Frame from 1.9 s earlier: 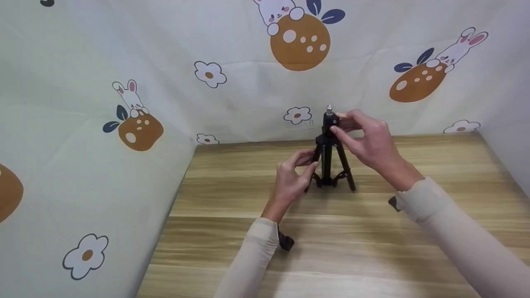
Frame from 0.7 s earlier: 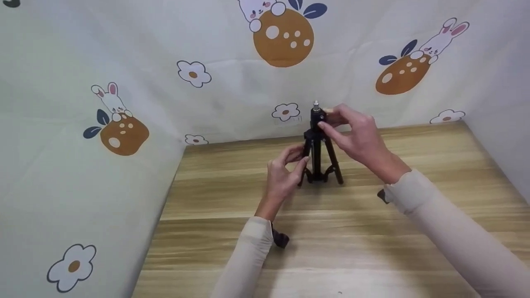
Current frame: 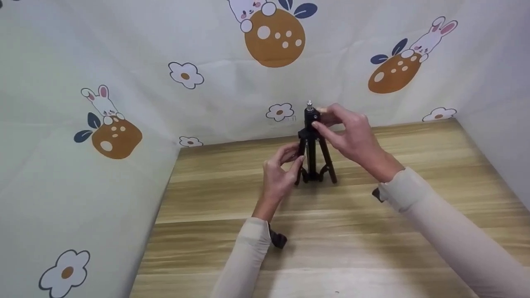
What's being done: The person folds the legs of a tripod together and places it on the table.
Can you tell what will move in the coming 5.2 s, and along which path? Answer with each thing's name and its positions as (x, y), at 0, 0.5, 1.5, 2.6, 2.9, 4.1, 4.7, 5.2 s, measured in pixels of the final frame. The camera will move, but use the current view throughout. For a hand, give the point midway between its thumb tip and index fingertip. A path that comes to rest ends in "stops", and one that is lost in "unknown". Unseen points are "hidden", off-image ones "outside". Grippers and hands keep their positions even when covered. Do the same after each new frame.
right hand: (312, 122) (312, 123) (313, 122) (312, 121) (317, 123) (318, 149) stops

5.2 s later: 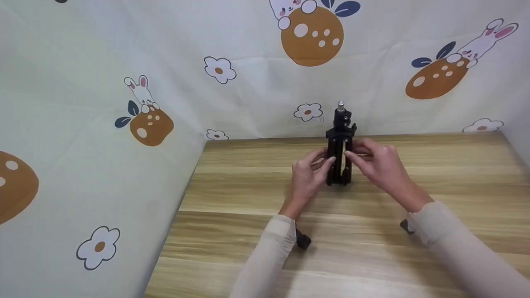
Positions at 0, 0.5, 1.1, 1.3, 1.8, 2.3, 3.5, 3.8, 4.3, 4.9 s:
left hand: (329, 156) (329, 156) (329, 157) (329, 157) (328, 155) (328, 154) (328, 159) (336, 165) stops

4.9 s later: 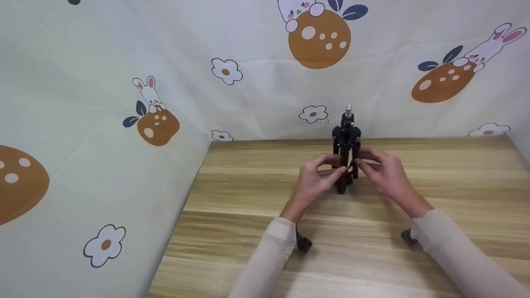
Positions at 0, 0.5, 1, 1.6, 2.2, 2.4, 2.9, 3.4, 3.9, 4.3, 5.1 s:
black tripod: (345, 152) (346, 152) (346, 152) (346, 152) (346, 152) (345, 152) (345, 151) (346, 152) (344, 153) (340, 153) (333, 157)
left hand: (340, 168) (340, 168) (340, 167) (339, 167) (339, 167) (338, 168) (331, 147) (345, 125) (342, 123) (328, 120) (298, 130)
right hand: (351, 159) (352, 159) (351, 160) (349, 162) (350, 162) (348, 163) (348, 172) (345, 182) (347, 183) (349, 181) (361, 176)

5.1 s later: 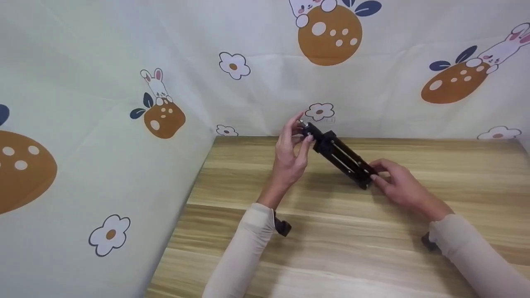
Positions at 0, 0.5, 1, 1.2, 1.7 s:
black tripod: (339, 156) (339, 161) (342, 170) (341, 172) (341, 176)
left hand: (304, 127) (294, 143) (291, 164) (291, 168) (290, 174)
right hand: (366, 175) (374, 173) stops

